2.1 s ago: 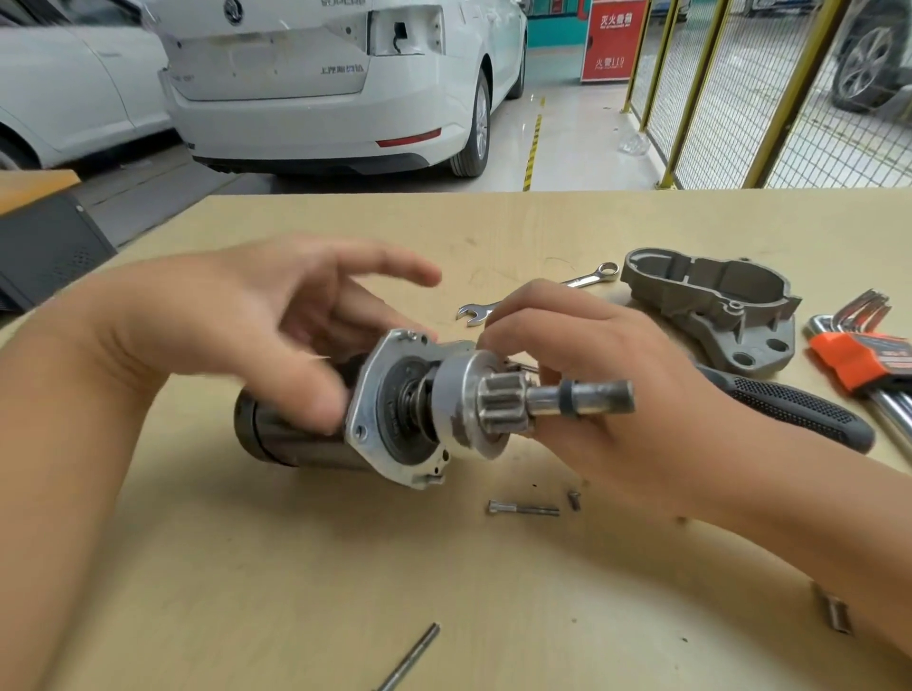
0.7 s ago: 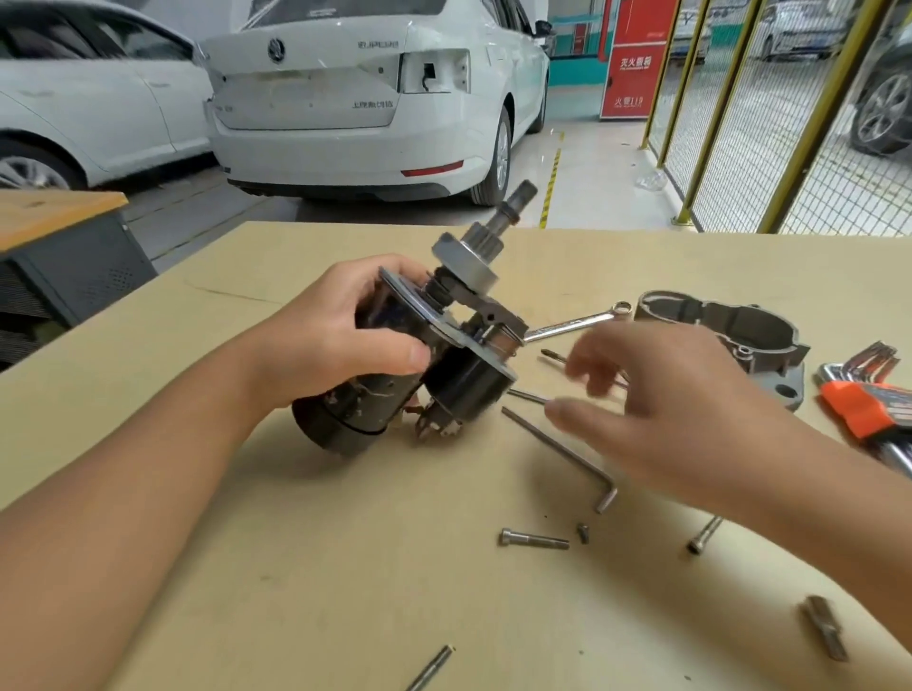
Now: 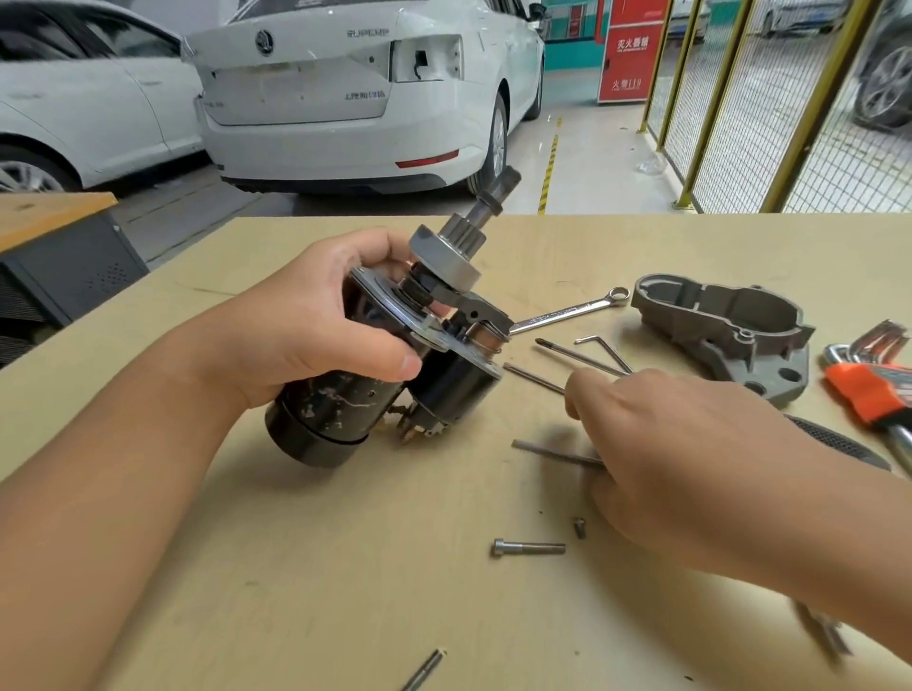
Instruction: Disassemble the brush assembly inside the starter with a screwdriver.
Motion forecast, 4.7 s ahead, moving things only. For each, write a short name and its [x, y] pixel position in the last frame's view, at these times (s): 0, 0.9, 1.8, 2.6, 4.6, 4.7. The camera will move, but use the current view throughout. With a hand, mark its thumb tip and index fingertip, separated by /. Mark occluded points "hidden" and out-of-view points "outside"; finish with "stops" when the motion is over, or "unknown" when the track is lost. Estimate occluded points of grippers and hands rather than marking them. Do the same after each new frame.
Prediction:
black starter motor with pinion shaft: [399, 349] [394, 355] [409, 368] [403, 369] [388, 449] [392, 449]
thick steel hex key: [567, 456] [526, 326] [507, 332] hidden hidden [549, 417]
left hand: [407, 367]/[448, 283] [433, 363]/[451, 301] [465, 379]/[490, 299] [450, 369]/[476, 314] [423, 411]/[441, 398] [425, 411]/[442, 397]
right hand: [591, 449]/[584, 421] [545, 326]/[552, 364] [533, 335]/[520, 379] [534, 326]/[525, 351] [516, 372]/[577, 381] [547, 426]/[599, 437]

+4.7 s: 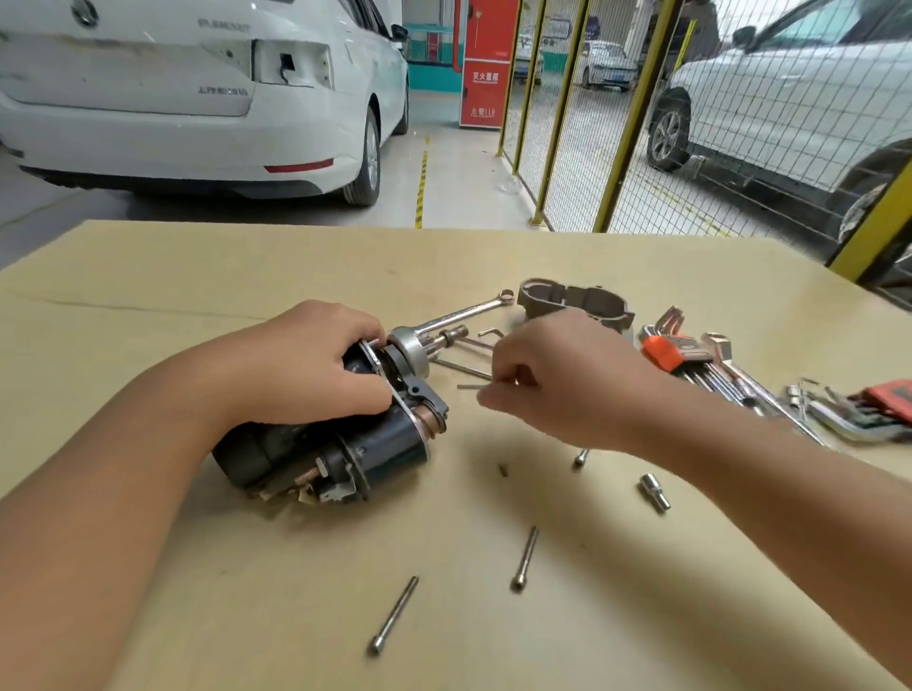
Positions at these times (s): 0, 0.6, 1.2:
black starter motor with pinion shaft: [349, 430] [365, 424] [389, 409]
screwdriver with red and black handle: [477, 343] [566, 371] [573, 363]
thick steel hex key: [477, 386] [546, 421] [546, 421]
left hand: [381, 391]/[385, 383] [352, 344]/[364, 314] [444, 521]/[409, 324]
right hand: [475, 395]/[513, 399] [596, 392]/[593, 395] [581, 421]/[600, 415]

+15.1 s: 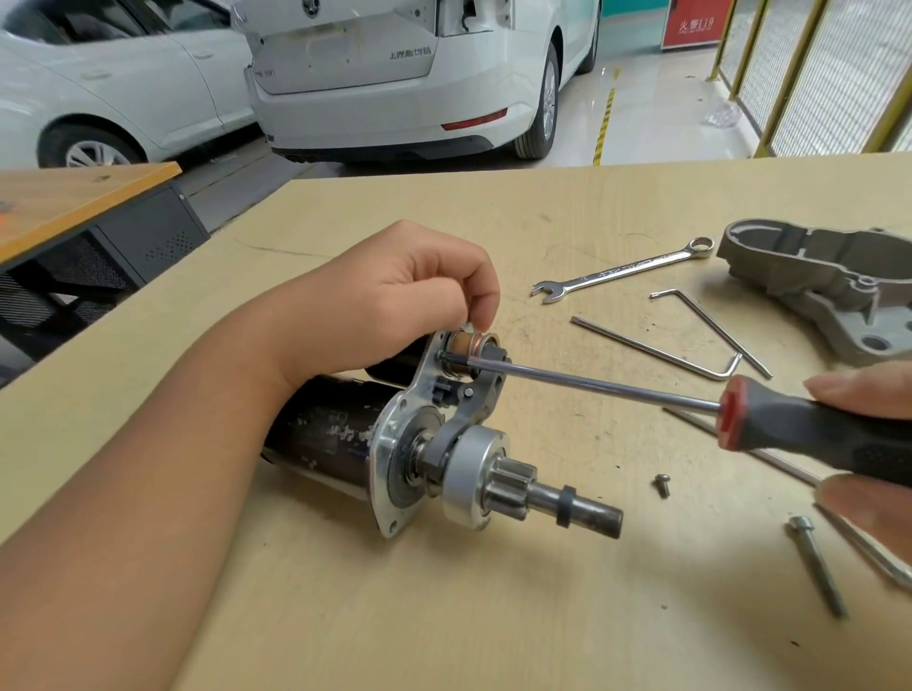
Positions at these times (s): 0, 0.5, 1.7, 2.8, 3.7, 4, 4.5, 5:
thick steel hex key: [777, 462] [777, 462] [777, 462] [777, 462] [777, 462] [777, 462] [777, 462] [762, 443]
long shiny hex key: [860, 440] [860, 440] [860, 440] [860, 440] [862, 419] [901, 430] hidden hidden

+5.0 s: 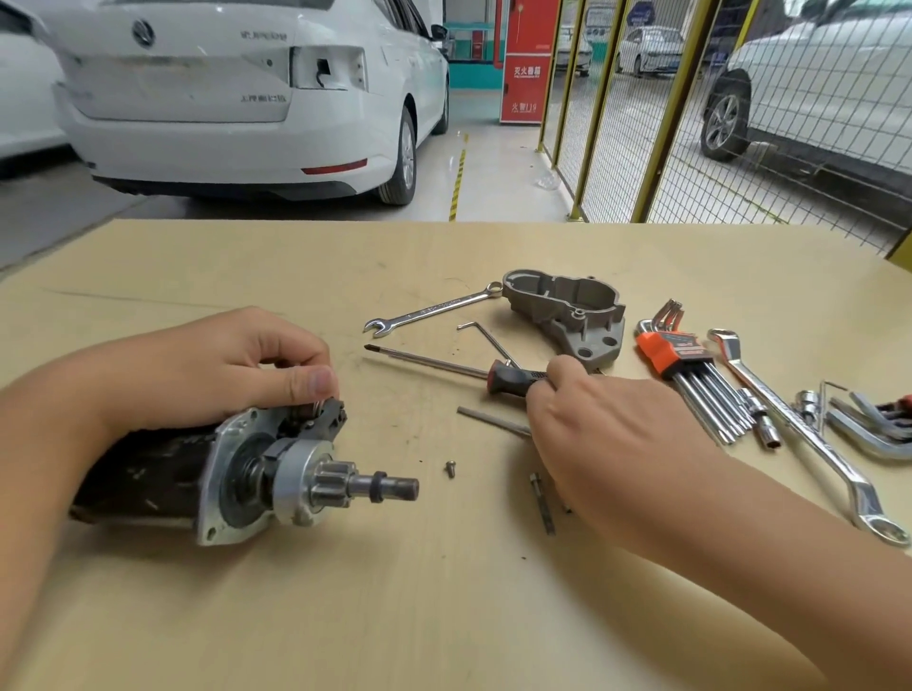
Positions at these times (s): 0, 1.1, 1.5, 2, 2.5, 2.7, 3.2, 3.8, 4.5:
thick steel hex key: [506, 426] [493, 402] [485, 418] [479, 413] [329, 321] [306, 312] [355, 313] [365, 333] [330, 317]
left hand: [333, 372]/[319, 401] [332, 318]/[307, 399] [332, 322]/[304, 402] [288, 266]/[315, 367] [301, 257]/[311, 258] [298, 267]/[296, 232] [257, 390]/[292, 399] [267, 366]/[311, 382] [292, 364]/[323, 387]
right hand: [576, 432]/[558, 422] [540, 400]/[543, 402] [502, 411]/[518, 405] [531, 418]/[529, 411] [317, 335]/[298, 320] [297, 370]/[283, 369] [295, 361]/[320, 364] [302, 417]/[324, 413] [291, 385]/[314, 391]

